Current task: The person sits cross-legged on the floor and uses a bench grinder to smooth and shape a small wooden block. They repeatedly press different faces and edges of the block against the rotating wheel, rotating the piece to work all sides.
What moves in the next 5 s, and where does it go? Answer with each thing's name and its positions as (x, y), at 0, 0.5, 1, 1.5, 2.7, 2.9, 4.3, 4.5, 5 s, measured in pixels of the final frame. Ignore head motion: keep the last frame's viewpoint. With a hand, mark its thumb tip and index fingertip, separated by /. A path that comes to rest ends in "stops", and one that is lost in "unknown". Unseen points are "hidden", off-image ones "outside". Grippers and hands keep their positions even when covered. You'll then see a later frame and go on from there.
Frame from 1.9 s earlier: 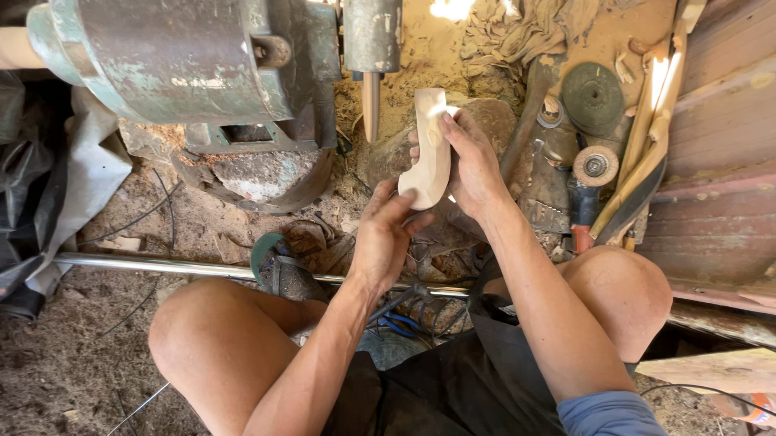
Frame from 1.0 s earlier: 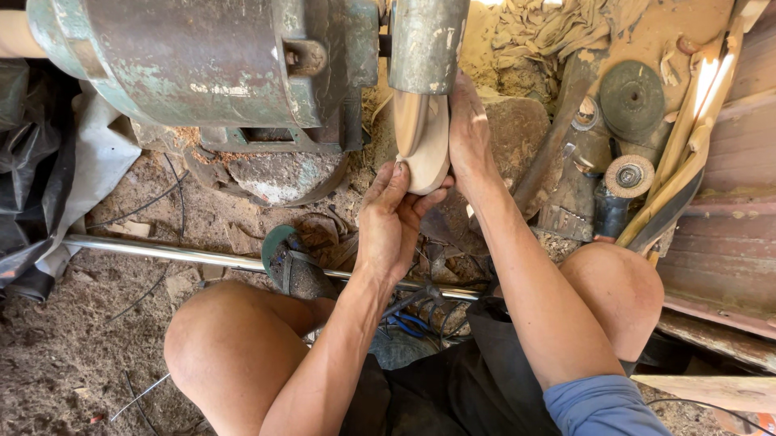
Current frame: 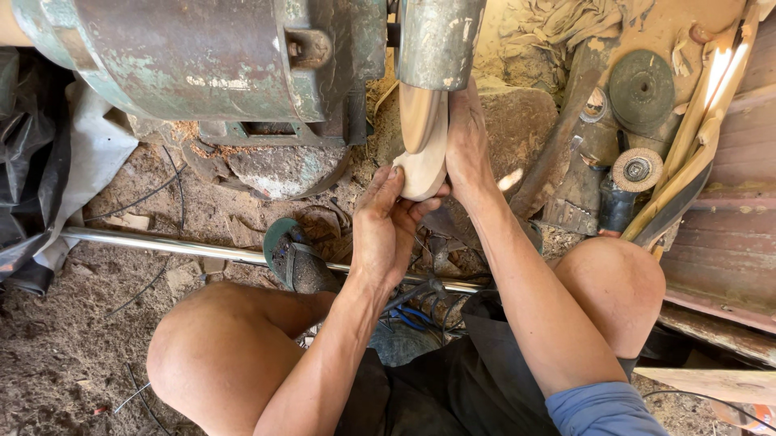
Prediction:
curved pale wooden block: (434, 142) (426, 154) (446, 141) (440, 127) (427, 154) (425, 159) (436, 134) (435, 138) (425, 156)
left hand: (393, 170)/(419, 159) (388, 183)/(413, 173) (463, 190)/(428, 154) (454, 166)/(430, 146) (436, 196)/(421, 176) (433, 203)/(420, 181) (439, 170)/(425, 149) (434, 174)/(421, 151) (424, 194)/(412, 173)
right hand: (461, 85)/(439, 69) (458, 100)/(432, 101) (481, 85)/(459, 72) (473, 69)/(470, 52) (463, 98)/(445, 85) (459, 105)/(438, 94) (464, 85)/(458, 60) (464, 87)/(460, 61) (460, 102)/(441, 87)

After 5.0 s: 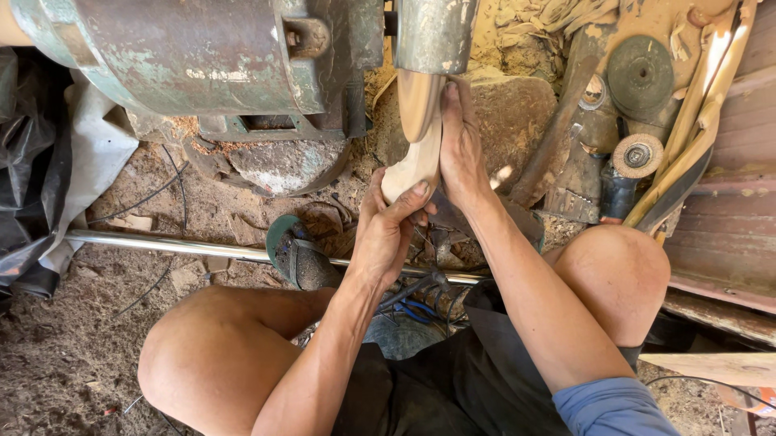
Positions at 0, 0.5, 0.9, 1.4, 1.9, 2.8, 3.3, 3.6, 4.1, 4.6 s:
curved pale wooden block: (423, 149) (421, 161) (429, 145) (437, 127) (431, 144) (452, 139) (446, 122) (441, 132) (429, 150) (424, 162)
left hand: (422, 186)/(410, 166) (421, 204)/(411, 184) (425, 188)/(416, 164) (430, 156)/(427, 139) (419, 173)/(420, 157) (468, 200)/(427, 157) (450, 158)/(435, 133) (439, 160)/(427, 145) (429, 180)/(421, 162) (425, 202)/(418, 180)
right hand: (456, 94)/(437, 80) (449, 110)/(428, 101) (458, 83)/(436, 67) (457, 61)/(439, 49) (458, 79)/(447, 61) (488, 89)/(459, 80) (472, 61)/(472, 42) (466, 66)/(450, 53) (458, 90)/(453, 63) (451, 108)/(438, 88)

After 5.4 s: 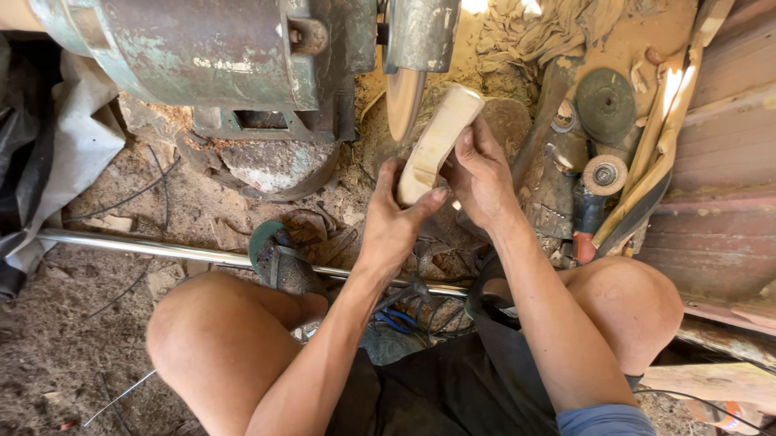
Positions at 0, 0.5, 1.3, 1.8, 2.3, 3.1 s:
curved pale wooden block: (436, 143) (431, 111) (427, 119) (423, 127) (417, 140) (435, 165)
left hand: (444, 195)/(412, 163) (442, 157)/(422, 135) (435, 159)/(424, 149) (427, 168)/(419, 155) (421, 179)/(415, 172) (450, 220)/(401, 180)
right hand: (464, 137)/(455, 105) (443, 112)/(442, 79) (432, 120)/(435, 86) (427, 131)/(427, 102) (421, 145)/(420, 117) (459, 169)/(431, 145)

